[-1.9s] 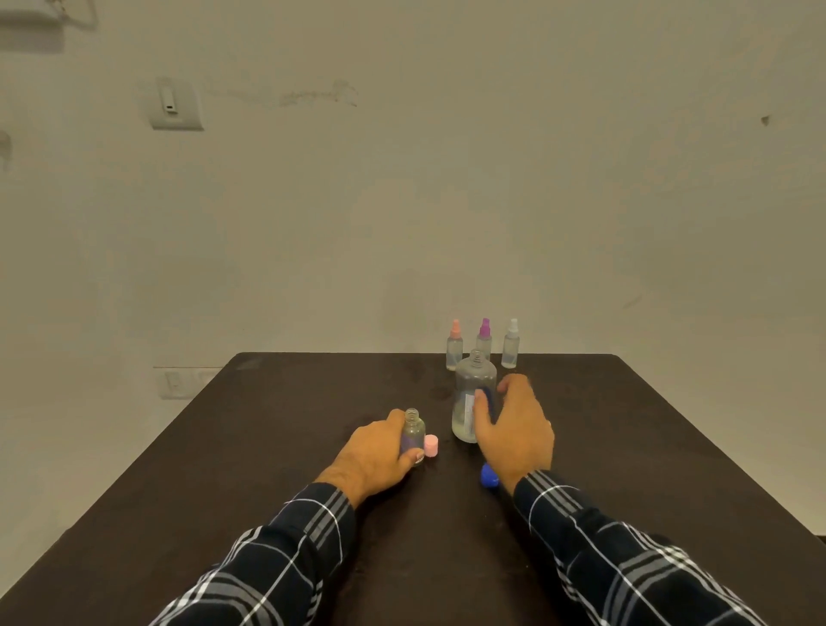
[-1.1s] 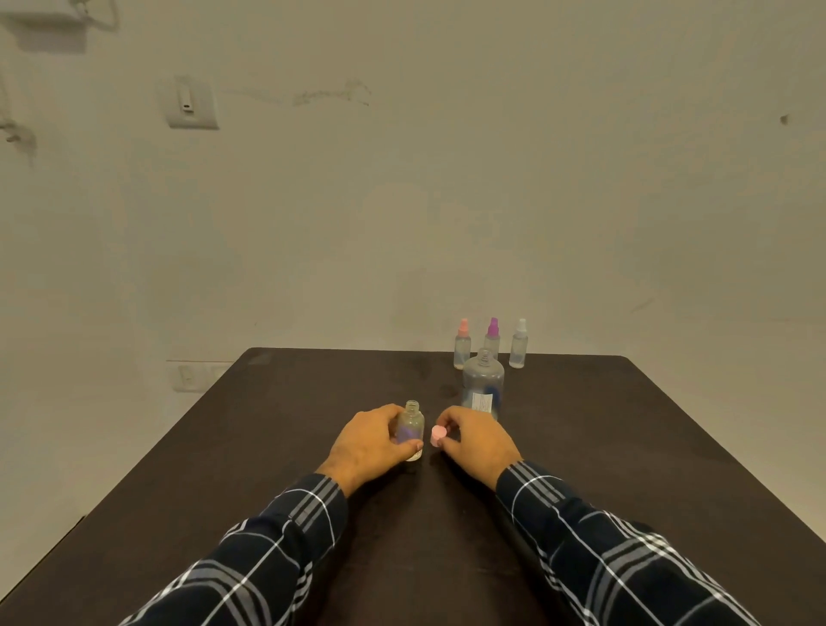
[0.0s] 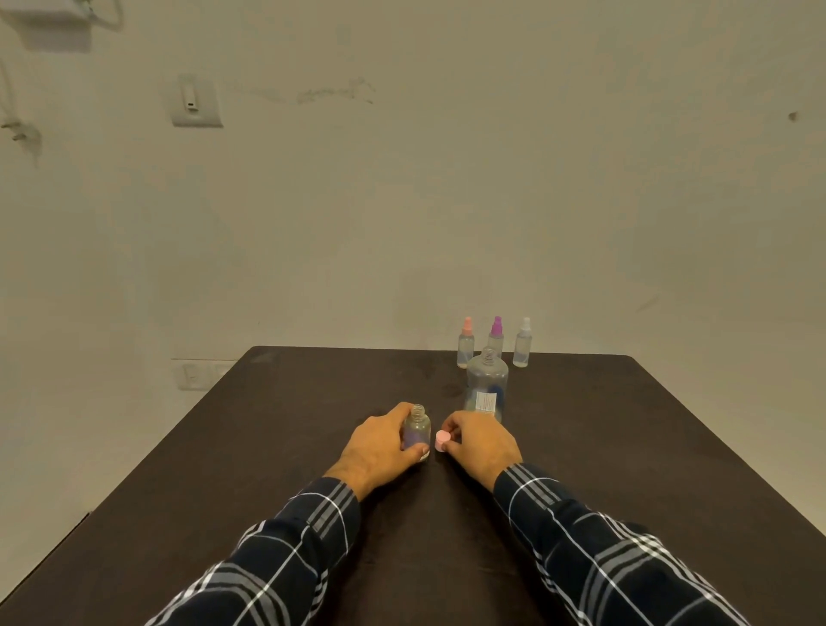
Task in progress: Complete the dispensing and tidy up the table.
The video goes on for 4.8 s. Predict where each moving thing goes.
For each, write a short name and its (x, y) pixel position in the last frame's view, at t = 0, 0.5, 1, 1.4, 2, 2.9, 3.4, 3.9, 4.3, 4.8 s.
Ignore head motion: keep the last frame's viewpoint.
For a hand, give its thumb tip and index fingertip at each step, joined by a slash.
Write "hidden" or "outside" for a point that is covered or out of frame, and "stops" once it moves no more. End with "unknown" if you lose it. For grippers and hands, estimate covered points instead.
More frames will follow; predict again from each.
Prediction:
pink bottle cap: (443, 440) (424, 400) (419, 407) stops
right hand: (441, 439)/(441, 432) (425, 401)/(427, 392) (427, 406)/(415, 388) (423, 404)/(410, 391) (429, 407)/(412, 403) (398, 414)/(424, 398) (404, 396)/(433, 413) (414, 409)/(412, 399) (429, 411)/(439, 400) (459, 385)/(497, 352)

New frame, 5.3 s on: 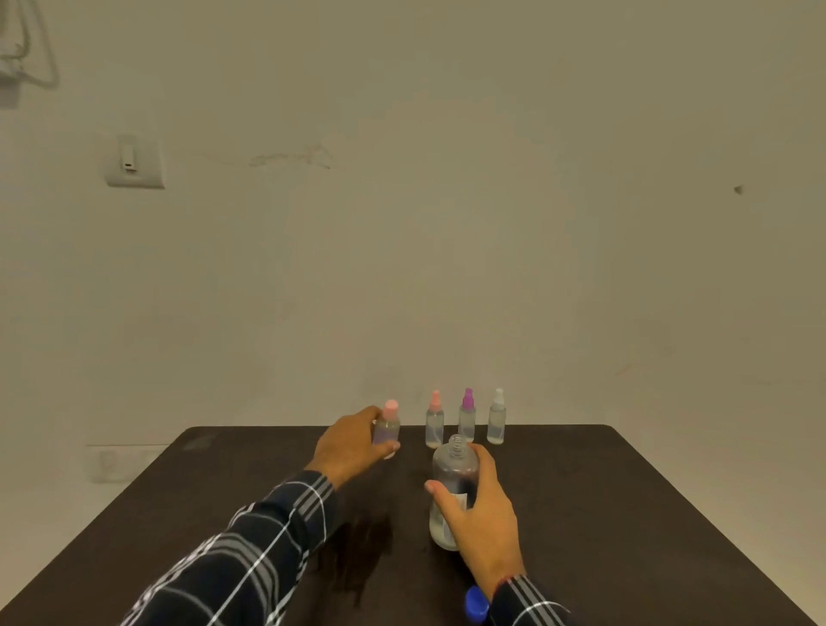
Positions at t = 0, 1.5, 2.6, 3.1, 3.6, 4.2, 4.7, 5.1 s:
large clear plastic bottle: (454, 493) (456, 501) (471, 504) (468, 501) (470, 503) (477, 496) (518, 440) (549, 415)
blue bottle cap: (476, 604) (476, 604) (475, 437) (466, 437) (463, 435) (468, 436) (509, 399) (547, 380)
left hand: (402, 444)/(385, 421) (459, 487)/(442, 437) (479, 488)/(460, 441) (481, 487)/(460, 439) (478, 488)/(459, 438) (479, 490)/(460, 437) (491, 463)/(470, 416) (461, 463)/(454, 424)
right hand: (429, 483)/(466, 441) (451, 542)/(471, 503) (481, 444)/(468, 418) (468, 447)/(461, 425) (459, 444)/(469, 433) (443, 519)/(464, 471) (496, 466)/(515, 436) (531, 436)/(553, 413)

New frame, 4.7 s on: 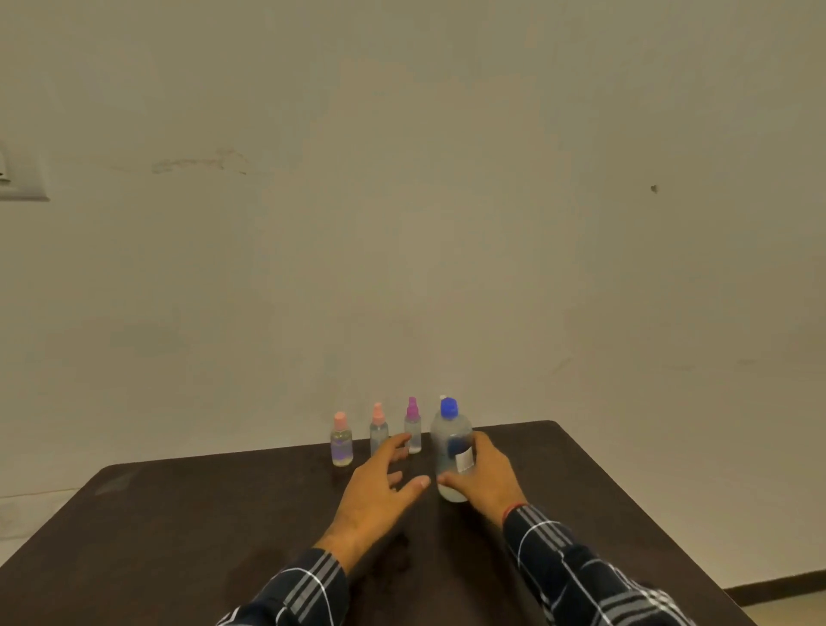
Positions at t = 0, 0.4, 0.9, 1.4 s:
large clear plastic bottle: (453, 454) (489, 424) (492, 413) (492, 412)
blue bottle cap: (449, 408) (489, 383) (494, 374) (494, 374)
left hand: (429, 478)/(408, 430) (401, 479)/(394, 439) (404, 474)/(399, 439) (407, 480)/(403, 448)
right hand: (436, 480)/(456, 446) (474, 442)/(496, 416) (476, 428)/(499, 408) (476, 428)/(498, 416)

